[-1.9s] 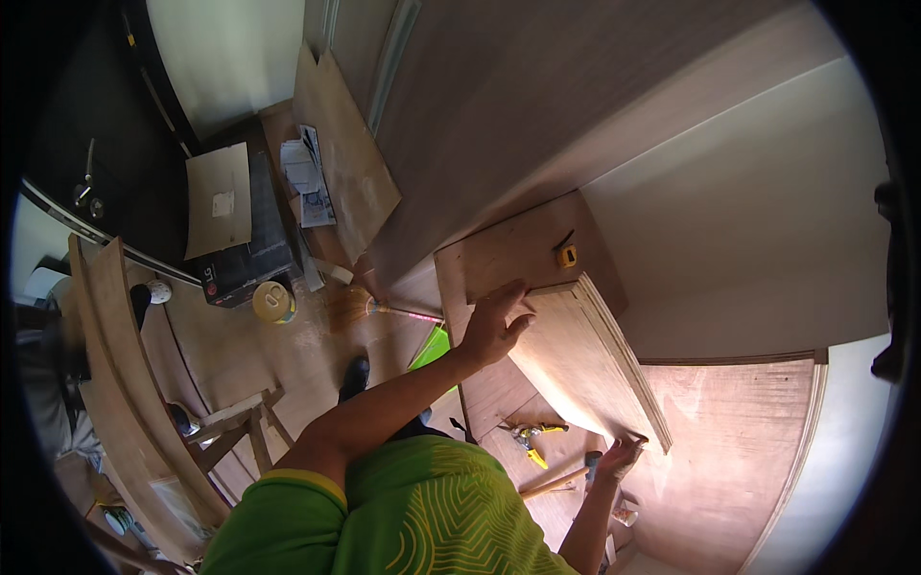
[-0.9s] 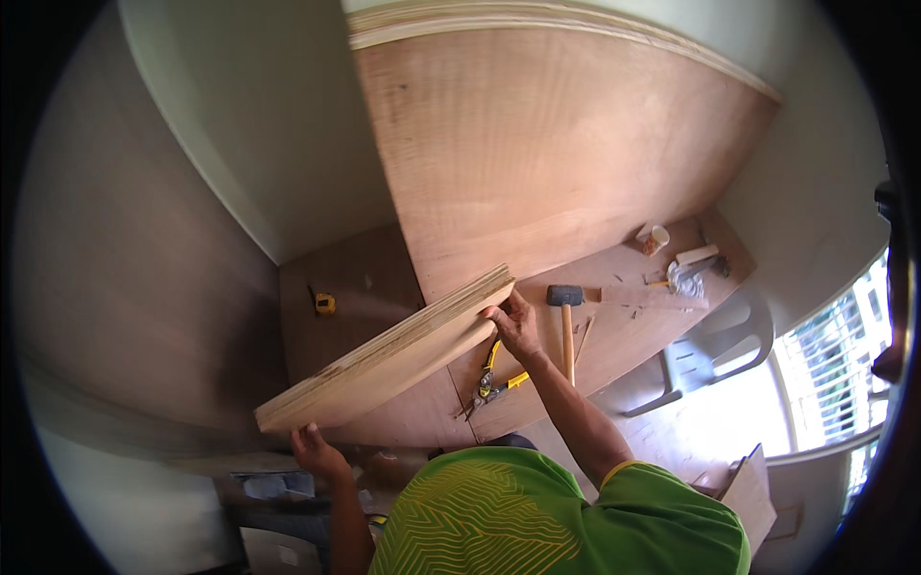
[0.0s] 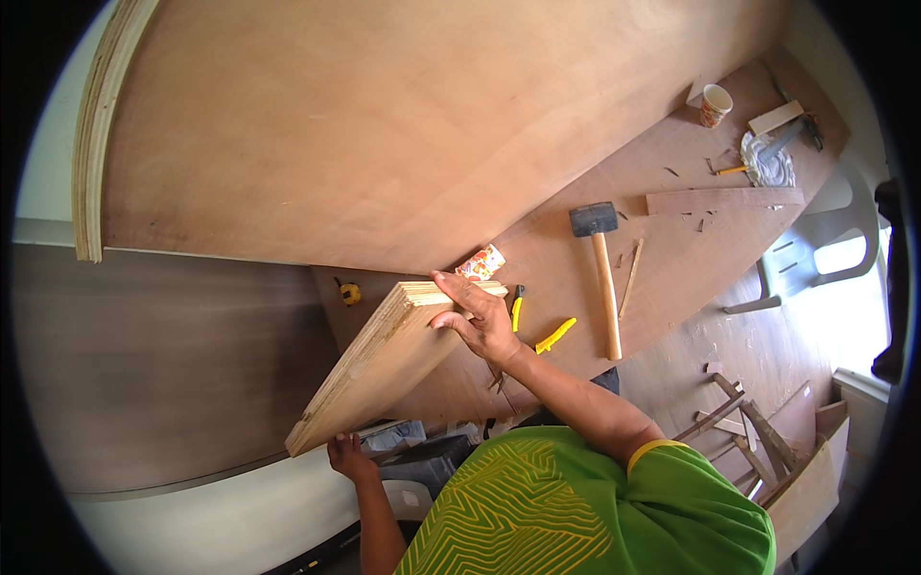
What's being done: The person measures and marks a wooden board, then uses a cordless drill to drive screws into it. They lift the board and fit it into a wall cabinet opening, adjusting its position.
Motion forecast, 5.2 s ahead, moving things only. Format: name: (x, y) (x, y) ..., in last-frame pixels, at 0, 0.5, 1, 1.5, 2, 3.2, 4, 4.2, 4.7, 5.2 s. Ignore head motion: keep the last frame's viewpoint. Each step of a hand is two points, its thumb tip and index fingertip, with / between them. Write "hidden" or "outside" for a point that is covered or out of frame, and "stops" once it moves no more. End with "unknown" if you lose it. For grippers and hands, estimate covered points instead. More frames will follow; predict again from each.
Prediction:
plywood board: (389, 352) (392, 357) (383, 356) (403, 346) (362, 333) (410, 389) (414, 386) (402, 385) (382, 365) (366, 376)
stack of plywood boards: (394, 359) (394, 365) (390, 363) (410, 353) (362, 333) (410, 389) (424, 399) (408, 392) (391, 371) (374, 383)
left hand: (338, 433)/(333, 430) (338, 439)/(327, 429) (342, 436)/(328, 427) (379, 413)/(370, 403) (351, 416)/(345, 405) (330, 449)/(330, 424) (341, 419)/(353, 413) (342, 421)/(352, 426) (344, 417)/(351, 425) (328, 417)/(345, 407)
right hand: (431, 330)/(434, 277) (421, 325)/(432, 280) (434, 322)/(437, 278) (496, 292)/(484, 268) (471, 278)/(461, 256) (526, 297)/(532, 281) (475, 297)/(480, 297) (473, 318)/(465, 283) (446, 287)/(470, 301) (394, 329)/(385, 282)

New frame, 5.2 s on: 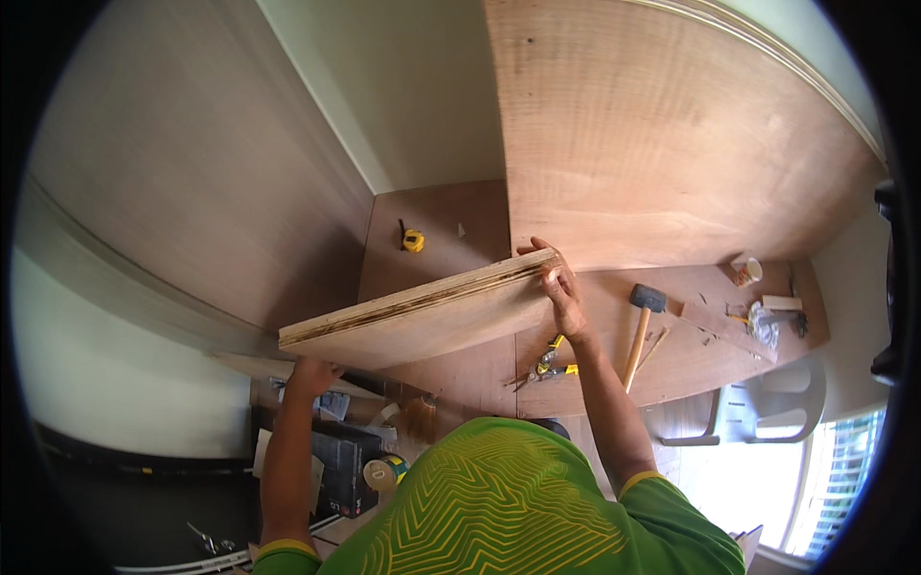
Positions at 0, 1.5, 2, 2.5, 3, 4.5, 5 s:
plywood board: (424, 309) (431, 304) (451, 371) (462, 403) (437, 369) (447, 363) (450, 350)
stack of plywood boards: (427, 319) (428, 315) (452, 402) (474, 480) hidden (396, 430) (396, 430)
left hand: (319, 332)/(337, 335) (313, 329)/(326, 317) (334, 381)/(349, 380) (359, 419)/(369, 411) (345, 399)/(345, 369) (335, 403)/(326, 380) (367, 411)/(356, 389)
right hand: (552, 268)/(535, 238) (528, 280)/(529, 259) (567, 383)/(562, 339) (603, 384)/(584, 377) (557, 383)/(562, 343) (556, 347)/(557, 320) (552, 348)/(536, 326)

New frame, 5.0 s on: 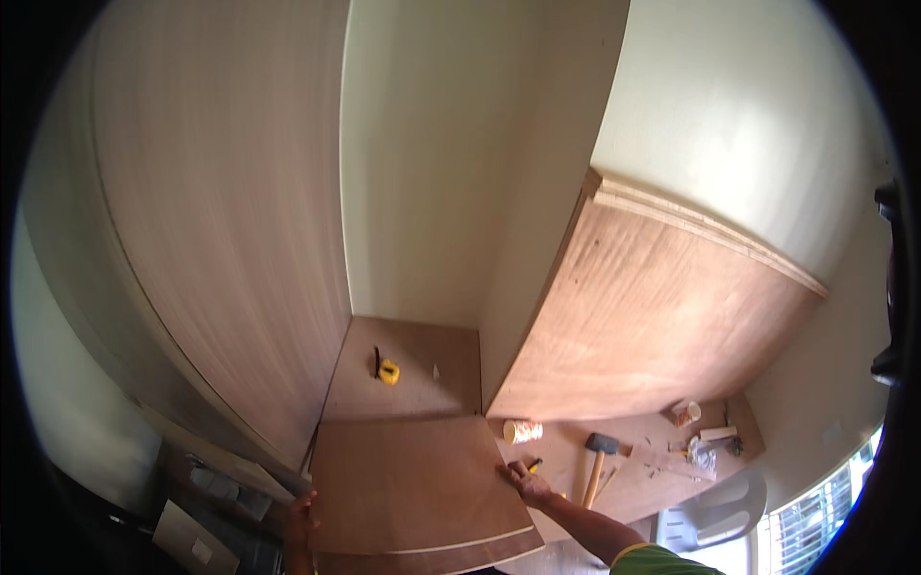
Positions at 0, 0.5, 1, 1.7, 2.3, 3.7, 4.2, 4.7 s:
plywood board: (414, 482) (408, 468) (402, 473) (405, 396) (430, 363) (408, 352) (358, 369) (447, 342)
left hand: (319, 527)/(310, 504) (329, 505)/(323, 482) (287, 490)/(287, 452) (147, 420)/(168, 379) (102, 425)/(121, 345) (91, 448)/(105, 350) (80, 419)/(107, 315) (73, 409)/(97, 321)
right hand: (510, 486)/(497, 466) (509, 471)/(492, 455) (528, 487)/(515, 466) (611, 459)/(593, 383) (644, 429)/(619, 348) (706, 382)/(671, 323) (745, 373)/(704, 346) (698, 386)/(655, 305)

